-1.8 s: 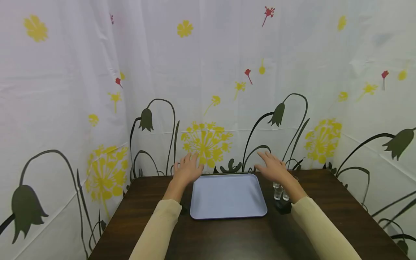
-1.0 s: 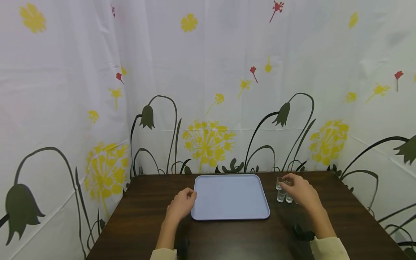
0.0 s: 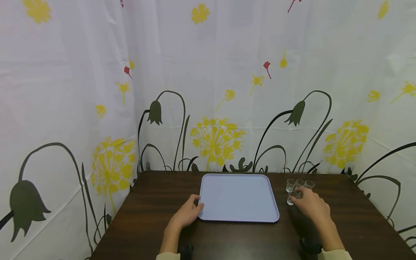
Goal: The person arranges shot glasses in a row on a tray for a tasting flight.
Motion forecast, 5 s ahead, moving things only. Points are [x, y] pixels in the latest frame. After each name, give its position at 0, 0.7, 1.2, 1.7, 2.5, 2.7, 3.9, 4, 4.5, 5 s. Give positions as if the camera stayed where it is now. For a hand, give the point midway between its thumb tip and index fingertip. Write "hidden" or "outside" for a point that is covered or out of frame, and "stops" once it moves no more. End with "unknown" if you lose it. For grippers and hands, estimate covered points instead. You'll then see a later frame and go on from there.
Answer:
clear shot glass: [291, 199] [292, 198] [285, 195] [265, 186] [235, 188] [229, 189] [213, 191] stops
right hand: [283, 194] [283, 193] [276, 190] [255, 184] [226, 184] [220, 186] [204, 189] [205, 189] [206, 189] [225, 187]

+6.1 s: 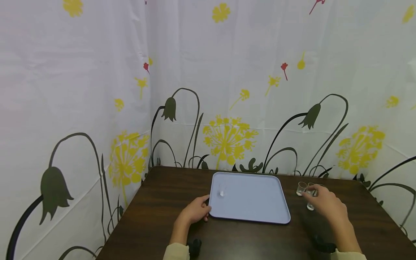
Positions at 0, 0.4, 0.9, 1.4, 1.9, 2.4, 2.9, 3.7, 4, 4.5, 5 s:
clear shot glass: [312, 204] [312, 204] [312, 204] [313, 201] [313, 201] [308, 197] [302, 198] [300, 196] [294, 193] [278, 192] [259, 188]
right hand: [295, 190] [304, 192] [304, 193] [302, 196] [304, 199] [297, 196] [292, 196] [292, 198] [287, 195] [270, 192] [253, 189]

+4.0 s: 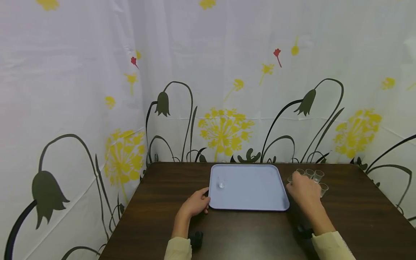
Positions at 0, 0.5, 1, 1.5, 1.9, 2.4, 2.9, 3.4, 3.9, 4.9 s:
clear shot glass: [291, 182] [276, 181] [257, 179] [246, 180] [241, 180] [236, 180] [232, 181] stops
right hand: [285, 184] [268, 182] [251, 180] [238, 178] [232, 177] [227, 178] [223, 178] [222, 178] [221, 178] [237, 178]

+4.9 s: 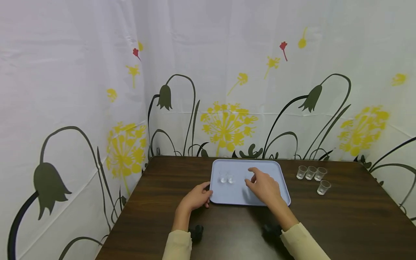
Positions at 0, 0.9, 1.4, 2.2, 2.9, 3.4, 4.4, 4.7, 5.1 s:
clear shot glass: [324, 187] [324, 187] [324, 187] [324, 187] [324, 188] [324, 189] [319, 189] [312, 186] [303, 182]
right hand: [239, 174] [284, 167] [320, 174] [319, 185] [315, 188] [313, 187] [307, 186] [300, 184] [291, 181]

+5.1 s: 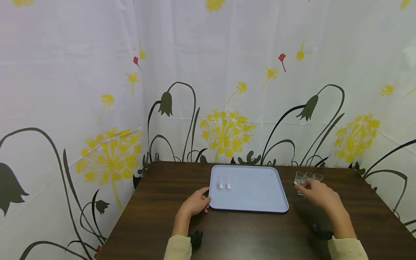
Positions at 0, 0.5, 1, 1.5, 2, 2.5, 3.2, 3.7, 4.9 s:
clear shot glass: [301, 187] [290, 187] [281, 183] [270, 184] [260, 184] [252, 184] [245, 183] [242, 184] [239, 183]
right hand: [289, 187] [281, 190] [270, 186] [261, 186] [251, 185] [243, 185] [236, 186] [233, 187] [230, 185]

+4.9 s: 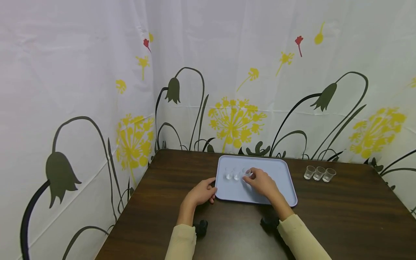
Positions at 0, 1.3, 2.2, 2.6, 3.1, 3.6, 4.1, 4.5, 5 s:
right hand: [237, 176] [236, 175] [259, 174] [284, 166] [297, 166] [298, 168] [292, 170] stops

